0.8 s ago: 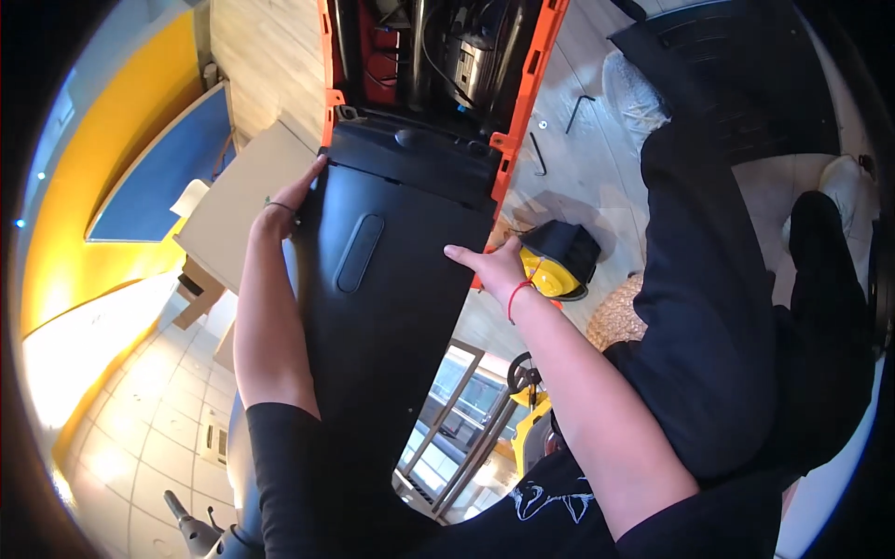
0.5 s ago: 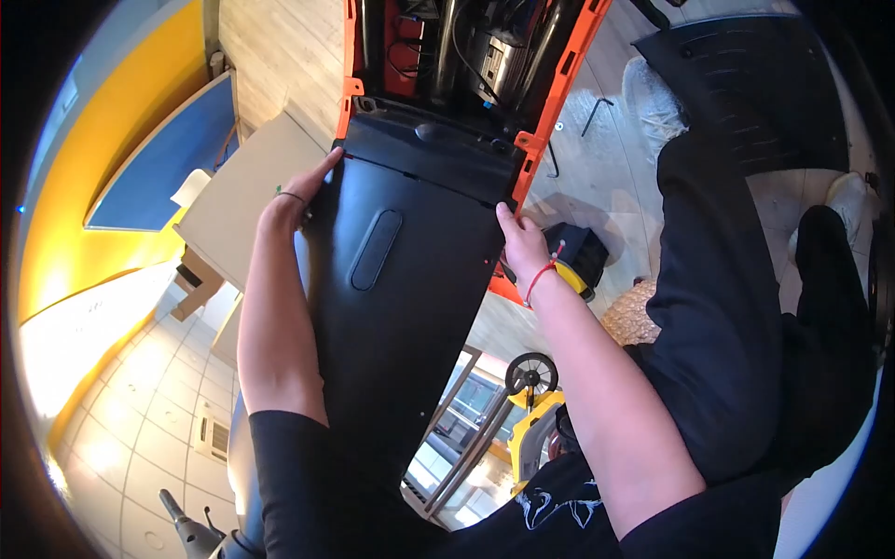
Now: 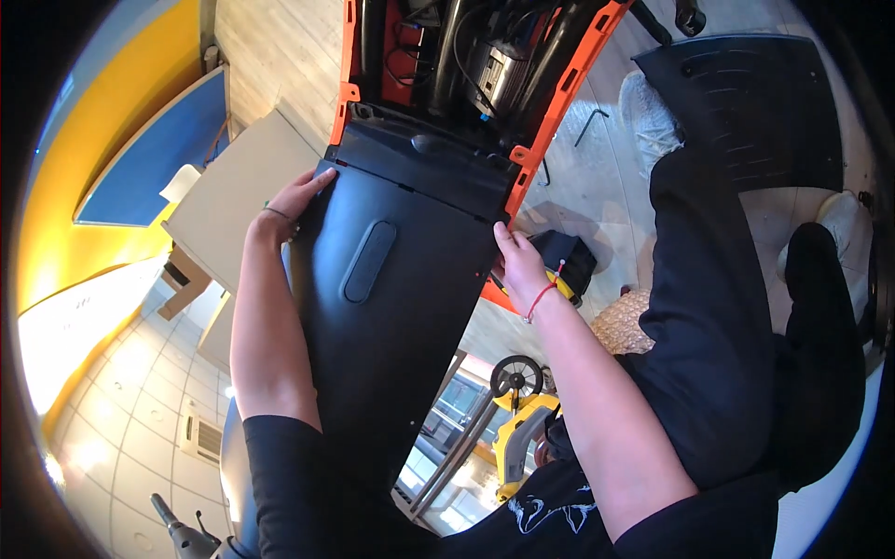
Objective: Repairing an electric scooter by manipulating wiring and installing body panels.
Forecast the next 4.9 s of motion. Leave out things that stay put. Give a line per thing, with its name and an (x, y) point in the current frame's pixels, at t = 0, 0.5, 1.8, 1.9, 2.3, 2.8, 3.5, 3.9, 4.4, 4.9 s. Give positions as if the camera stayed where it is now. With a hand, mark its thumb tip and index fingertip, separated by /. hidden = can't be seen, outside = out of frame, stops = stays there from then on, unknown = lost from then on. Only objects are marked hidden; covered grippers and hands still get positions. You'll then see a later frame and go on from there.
left hand: (336, 167)/(338, 176) (338, 145)/(335, 161) (342, 147)/(342, 164) (343, 146)/(341, 163) (345, 149)/(343, 165) (352, 148)/(353, 171) (359, 169)/(341, 156) (344, 159)/(338, 164) (333, 158)/(338, 154) (339, 154)/(343, 150)
right hand: (501, 222)/(488, 234) (490, 228)/(480, 235) (506, 224)/(497, 219) (508, 222)/(497, 219) (501, 227)/(491, 222) (495, 231)/(493, 218) (489, 236)/(490, 220) (492, 243)/(491, 220) (491, 231)/(499, 220) (491, 231)/(524, 205)

